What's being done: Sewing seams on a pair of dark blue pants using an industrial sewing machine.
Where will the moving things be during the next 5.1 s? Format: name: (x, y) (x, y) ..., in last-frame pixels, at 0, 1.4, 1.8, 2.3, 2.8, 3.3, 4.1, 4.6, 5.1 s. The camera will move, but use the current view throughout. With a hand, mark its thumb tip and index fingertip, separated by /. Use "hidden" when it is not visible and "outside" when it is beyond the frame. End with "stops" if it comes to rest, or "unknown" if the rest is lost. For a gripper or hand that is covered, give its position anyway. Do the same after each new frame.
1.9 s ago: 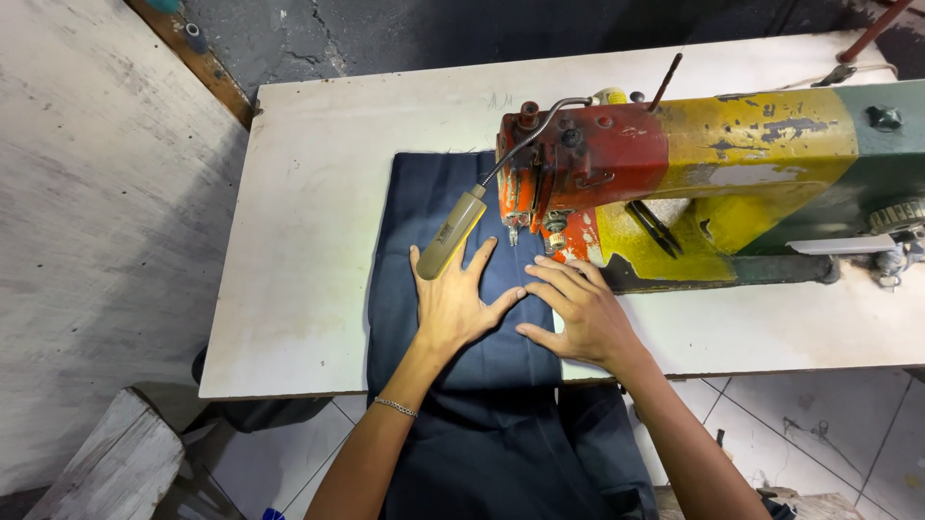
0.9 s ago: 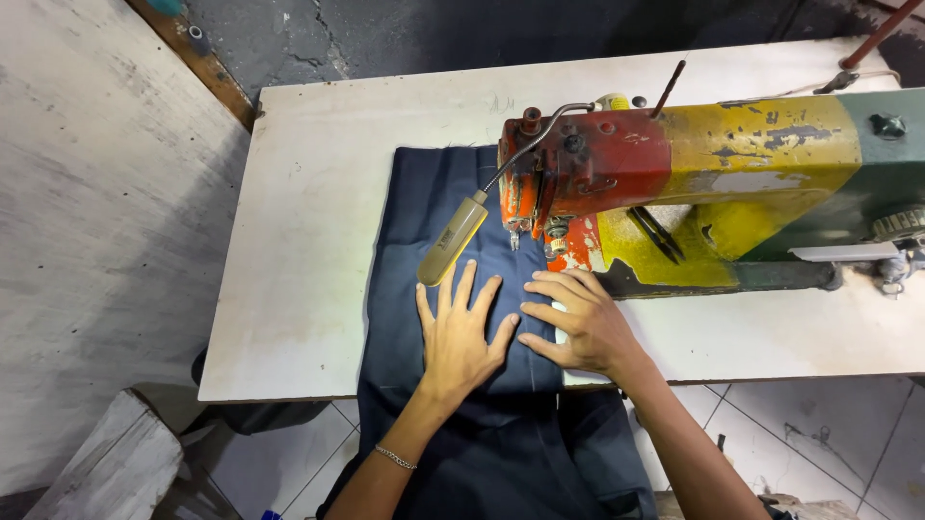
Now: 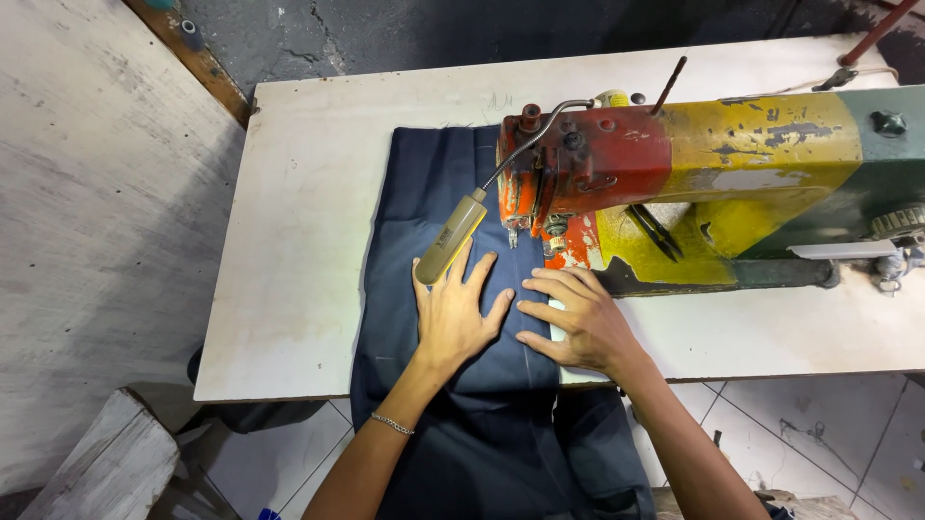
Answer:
dark blue pants: (457, 344) (456, 331) (460, 331) (461, 327) (457, 318) (451, 314) (448, 301) (449, 303) (435, 320)
left hand: (509, 293)/(493, 255) (486, 209)/(489, 199) (483, 211)/(488, 205) (478, 312)/(459, 282) (478, 302)/(457, 266) (478, 280)/(444, 237) (469, 240)/(452, 203) (452, 207)/(451, 176) (310, 416)/(322, 410)
right hand: (518, 332)/(518, 308) (517, 322)/(517, 297) (518, 321)/(517, 296) (522, 351)/(519, 327) (518, 348)/(516, 327) (517, 344)/(517, 323) (518, 339)/(516, 317) (512, 342)/(514, 318) (544, 387)/(522, 374)

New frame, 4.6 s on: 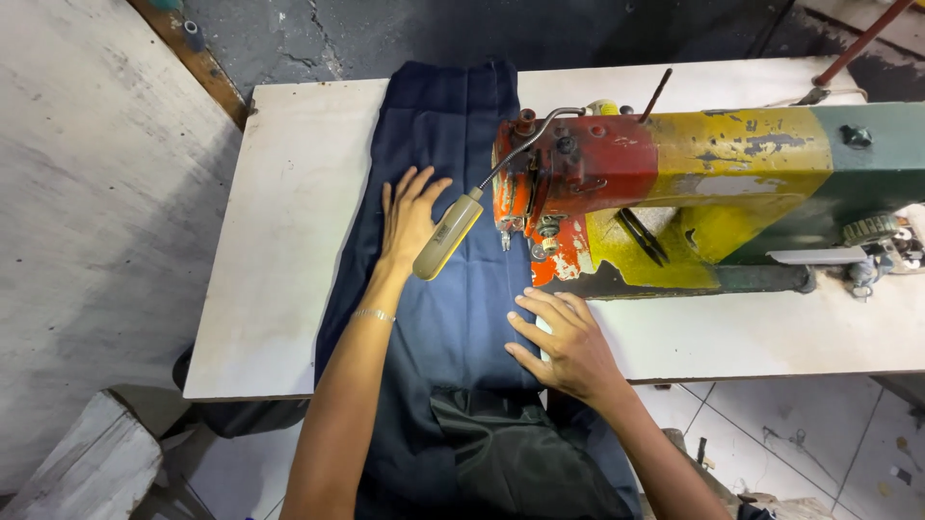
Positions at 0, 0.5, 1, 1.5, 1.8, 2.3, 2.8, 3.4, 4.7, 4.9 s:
dark blue pants: (445, 306) (433, 321) (413, 322) (413, 323) (411, 317) (411, 314) (406, 308) (388, 302) (398, 286) (396, 284)
left hand: (450, 214)/(450, 184) (303, 417)/(315, 412) (261, 370)/(275, 385) (268, 344)/(281, 353) (275, 322)/(286, 333) (280, 302)/(289, 306) (288, 275)/(295, 285) (334, 137)/(314, 143) (502, 317)/(517, 293) (501, 315)/(517, 290)
right hand: (507, 344)/(509, 321) (537, 387)/(516, 375) (556, 408)/(521, 399) (535, 403)/(518, 398) (536, 390)/(517, 381) (548, 389)/(519, 366) (537, 361)/(524, 349) (530, 352)/(510, 329) (538, 338)/(511, 319) (537, 338)/(511, 318)

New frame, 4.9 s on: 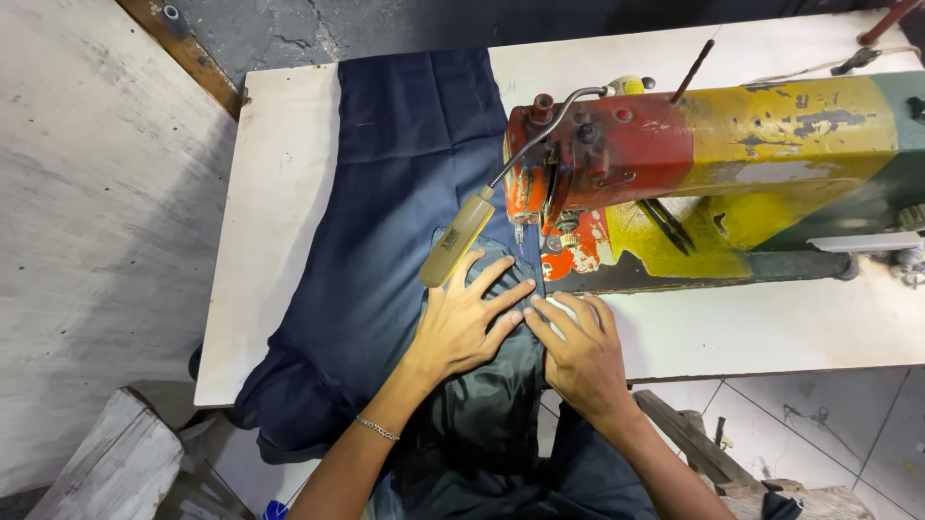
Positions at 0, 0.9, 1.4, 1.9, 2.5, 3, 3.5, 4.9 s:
dark blue pants: (405, 282) (401, 278) (406, 283) (373, 286) (341, 299) (346, 302) stops
black thread snips: (666, 225) (666, 225) (666, 225) (666, 225) (628, 247) (625, 302) (492, 295) (548, 263)
left hand: (517, 311)/(533, 283) (521, 297)/(532, 268) (519, 299)/(536, 272) (465, 290)/(467, 263) (466, 315)/(446, 281) (469, 314)/(445, 279) (464, 309)/(437, 299) (460, 311)/(442, 302)
right hand: (556, 333)/(528, 313) (812, 271)/(835, 250) unknown

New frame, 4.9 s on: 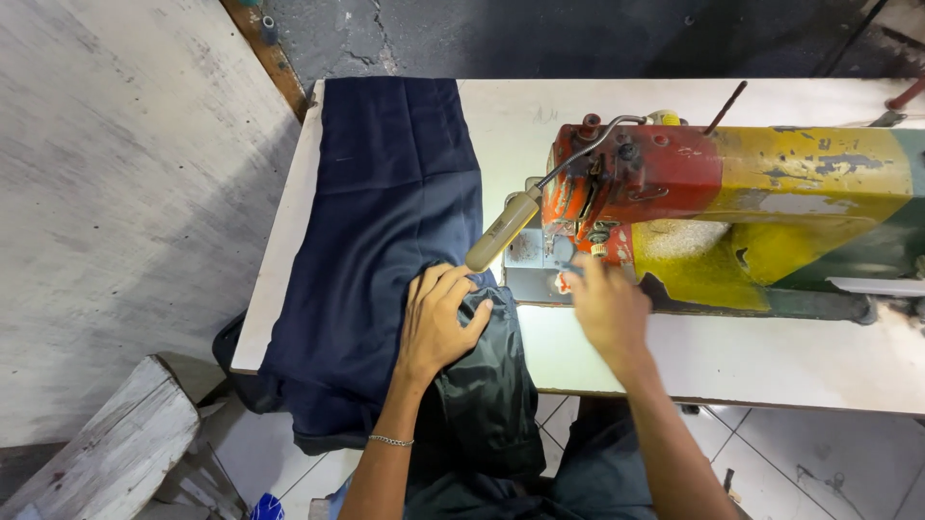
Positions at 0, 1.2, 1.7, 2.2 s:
dark blue pants: (390, 282) (363, 320) hidden hidden
black thread snips: (575, 269) (665, 278) stops
left hand: (489, 303)/(473, 294) (375, 370)/(338, 298) unknown
right hand: (569, 277)/(579, 264) (446, 305)/(435, 259) outside/(336, 506) outside

